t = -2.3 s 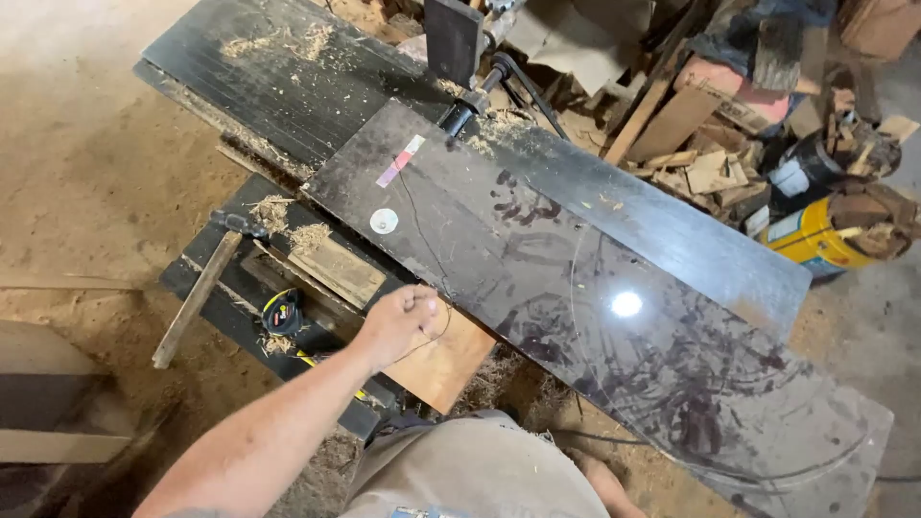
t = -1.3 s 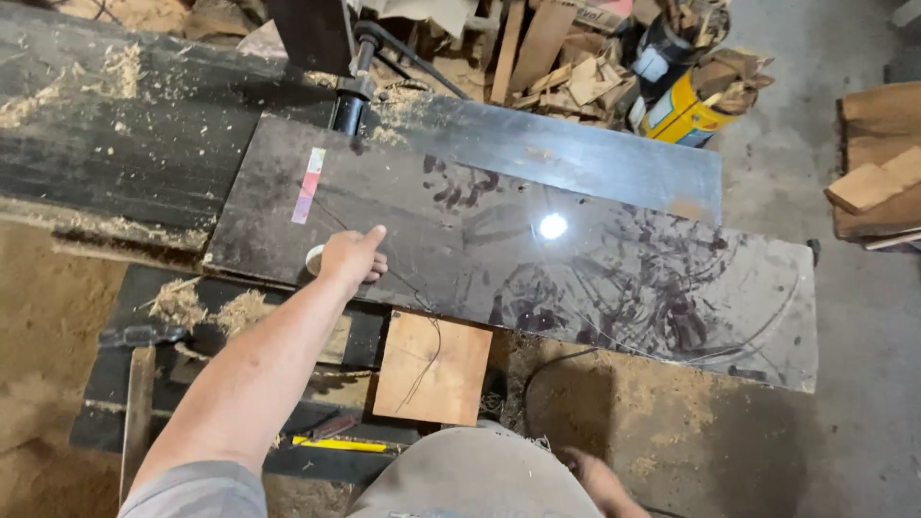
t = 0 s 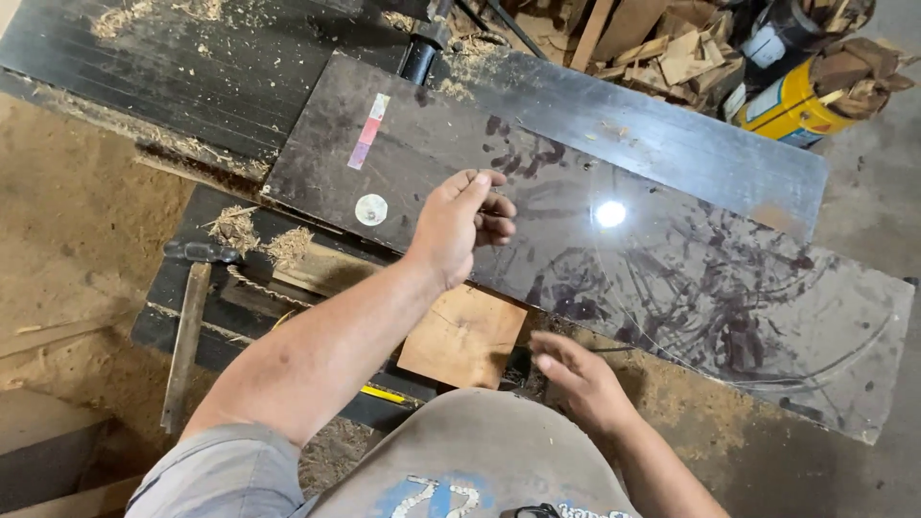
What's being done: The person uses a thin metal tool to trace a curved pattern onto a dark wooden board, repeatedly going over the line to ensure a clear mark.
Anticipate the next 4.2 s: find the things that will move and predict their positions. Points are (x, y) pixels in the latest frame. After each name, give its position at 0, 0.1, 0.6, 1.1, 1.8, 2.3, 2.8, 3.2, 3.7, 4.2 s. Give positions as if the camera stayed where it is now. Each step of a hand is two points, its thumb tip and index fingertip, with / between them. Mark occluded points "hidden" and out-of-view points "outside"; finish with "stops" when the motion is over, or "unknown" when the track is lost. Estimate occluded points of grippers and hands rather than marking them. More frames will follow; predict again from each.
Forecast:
thin dark wire: (476, 245) (484, 255) (508, 290) (518, 305) (549, 328) (566, 333) (571, 328) stops
left hand: (483, 180)/(505, 182) (491, 181)/(510, 186) (499, 221)/(531, 223) (483, 243)/(515, 229) (445, 277)/(452, 290) (465, 291)/(473, 299) (474, 284)/(475, 293) (472, 284)/(473, 284) (474, 287)/(469, 290) (471, 288)/(472, 282)
right hand: (541, 361)/(533, 337) (534, 344)/(521, 318) (542, 352)/(528, 341) (588, 391)/(580, 379) (647, 380)/(644, 370) (678, 378)/(672, 365) (683, 371)/(679, 359) (682, 369)/(678, 354) (683, 362)/(678, 354) (681, 360)/(675, 354)

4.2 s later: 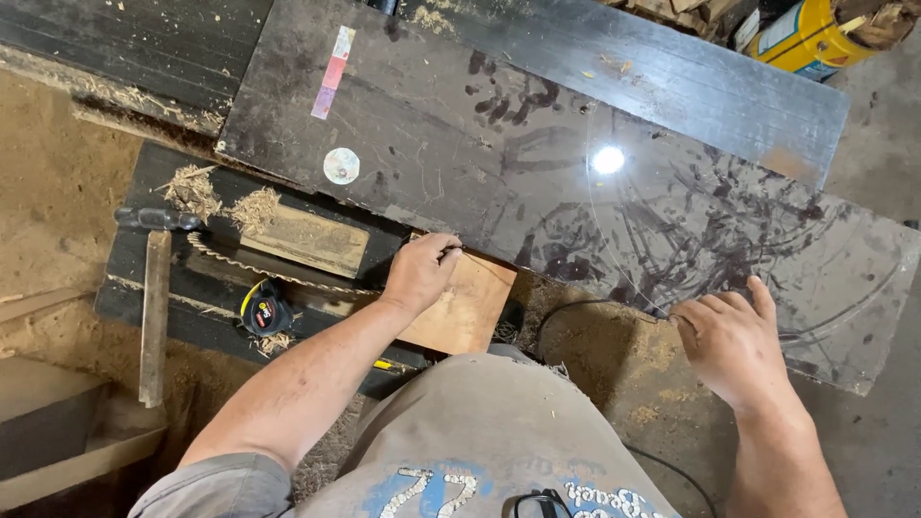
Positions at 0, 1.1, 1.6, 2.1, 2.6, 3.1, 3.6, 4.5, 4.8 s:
thin dark wire: (561, 286) hidden (622, 275) (634, 282) (634, 292) (646, 268) (637, 259) (599, 257) (597, 249)
long dark glossy board: (566, 187) (566, 187) (566, 187) (566, 187) (566, 187) (589, 200) (611, 212) (628, 218) (631, 213)
left hand: (457, 251)/(459, 244) (501, 256)/(502, 258) (537, 274)/(547, 276) (571, 266)/(570, 265) (559, 267)/(568, 273) (608, 258)/(593, 270) (589, 261)/(593, 256) (572, 242)/(569, 268) (569, 244)/(566, 264)
right hand: (682, 323)/(676, 317) (674, 282)/(683, 282) (685, 283)/(683, 278) (682, 283)/(689, 278) (722, 331)/(738, 306) (918, 286)/outside outside/(898, 297) outside outside/(919, 290)

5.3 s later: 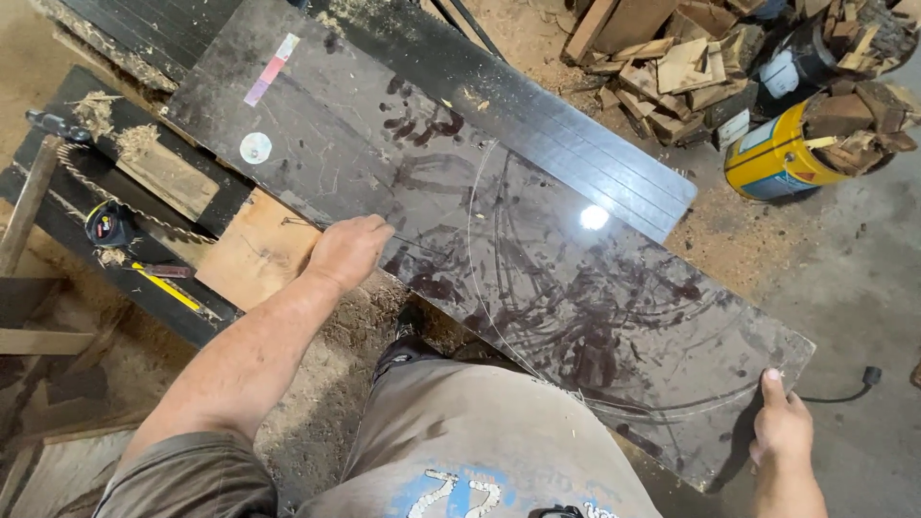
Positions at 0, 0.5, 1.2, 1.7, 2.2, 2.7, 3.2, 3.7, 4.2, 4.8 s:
thin dark wire: (420, 248) (418, 248) (425, 250) (424, 254) (423, 247) (407, 244) (410, 251) (415, 255) (412, 257) (405, 263)
long dark glossy board: (482, 233) (475, 226) (464, 225) (420, 195) stops
left hand: (383, 244)/(388, 249) (362, 247)/(391, 240) (379, 225)/(376, 205) (372, 237)/(373, 238) (372, 237)/(380, 234) (340, 250)/(354, 243) (354, 248)/(361, 236) (372, 252)/(376, 246) (396, 258)/(407, 254) (378, 259)/(389, 252)
right hand: (774, 368)/(764, 393) (767, 361)/(784, 385) (569, 304)/(575, 292) (443, 252)/(445, 255) (445, 238)/(441, 248) (452, 234)/(449, 249) (456, 238)/(448, 249) (448, 242)/(443, 250) (437, 240)/(432, 252) (442, 247)/(437, 253)

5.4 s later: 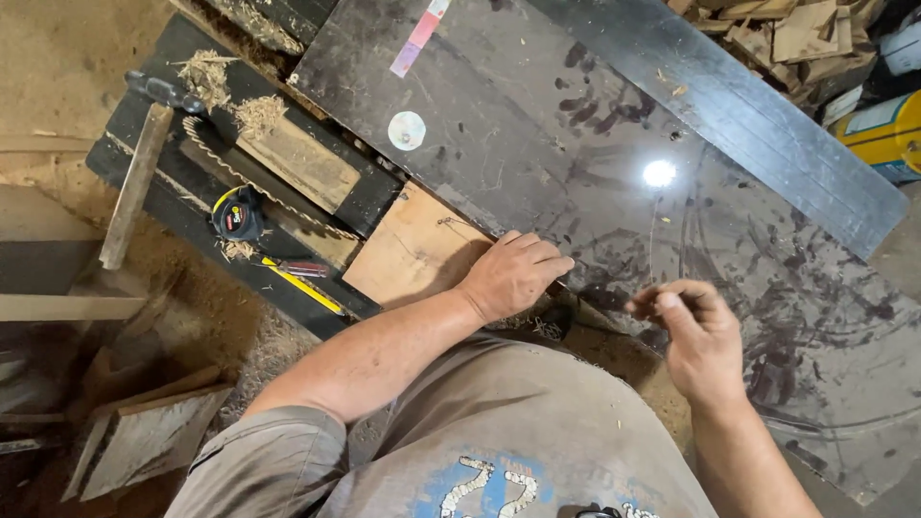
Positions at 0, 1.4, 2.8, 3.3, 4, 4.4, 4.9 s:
thin dark wire: (597, 299) (591, 312) (630, 323) (651, 334) (575, 300) (555, 280) (557, 263)
left hand: (559, 269)/(567, 264) (460, 286)/(468, 284) (458, 295)/(466, 301) (507, 331)/(505, 354) (426, 277)/(441, 298) (436, 264)/(440, 276) (437, 235)/(442, 228)
right hand: (667, 294)/(653, 290) (804, 348)/(781, 340) (733, 350)/(717, 327) (726, 348)/(711, 336) (683, 322)/(677, 316) (683, 308)/(670, 295) (678, 287)/(669, 270)

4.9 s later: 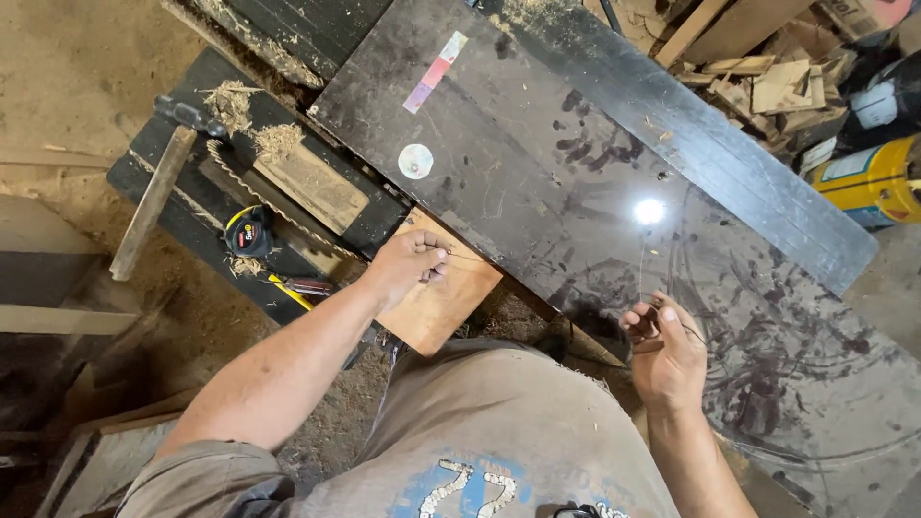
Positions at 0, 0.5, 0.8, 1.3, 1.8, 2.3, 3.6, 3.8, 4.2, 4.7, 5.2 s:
thin dark wire: (554, 285) (558, 284) (557, 282) (554, 281) (571, 283) (574, 281) (616, 311) stops
small screwdriver with dark red handle: (305, 286) (305, 286) (305, 286) (305, 286) (305, 286) hidden (663, 361) (660, 359) (666, 355) (685, 356) (675, 354)
left hand: (443, 254)/(447, 249) (445, 251)/(450, 246) (445, 247)/(447, 242) (449, 251)/(450, 245) (392, 291)/(394, 281) (312, 304)/(316, 278) (671, 406)/(688, 393) (670, 403)/(685, 393) (675, 394)/(692, 386) (701, 391)/(714, 381) (693, 399)/(701, 384)
right hand: (666, 310)/(658, 295) (661, 306)/(654, 289) (658, 303)/(651, 287) (656, 303)/(650, 288) (653, 304)/(644, 295) (666, 302)/(648, 286) (688, 334)/(681, 318) (692, 336)/(685, 322) (693, 341)/(685, 327) stops

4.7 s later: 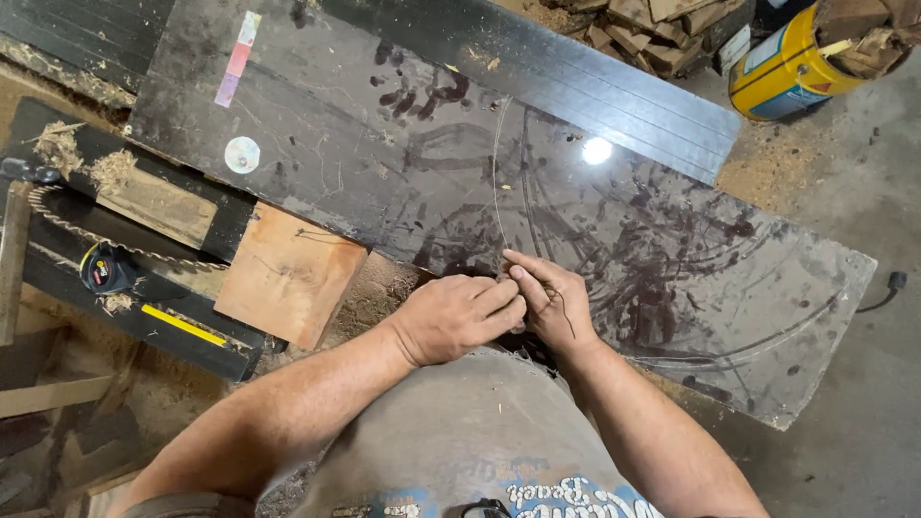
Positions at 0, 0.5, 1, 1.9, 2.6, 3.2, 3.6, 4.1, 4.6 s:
thin dark wire: (439, 262) (436, 261) (436, 261) (436, 258) (423, 247) (410, 250) (402, 252) (400, 258) (384, 259)
small screwdriver with dark red handle: (505, 283) (503, 284) (508, 288) (507, 279) (484, 260) (470, 264) (472, 265) (467, 278) (470, 289)
left hand: (507, 315)/(525, 301) (509, 325)/(522, 308) (518, 333)/(531, 314) (518, 312)/(527, 299) (493, 264)/(493, 245) (486, 267)/(487, 244) (485, 268)/(491, 247) (475, 285)/(480, 260) (476, 299)/(483, 266)
right hand: (514, 269)/(505, 254) (514, 269)/(506, 252) (516, 266)/(508, 249) (518, 264)/(509, 248) (511, 261)/(500, 250) (489, 250)/(478, 240) (481, 262)/(475, 247) (477, 280)/(473, 252) (477, 260)/(461, 249)

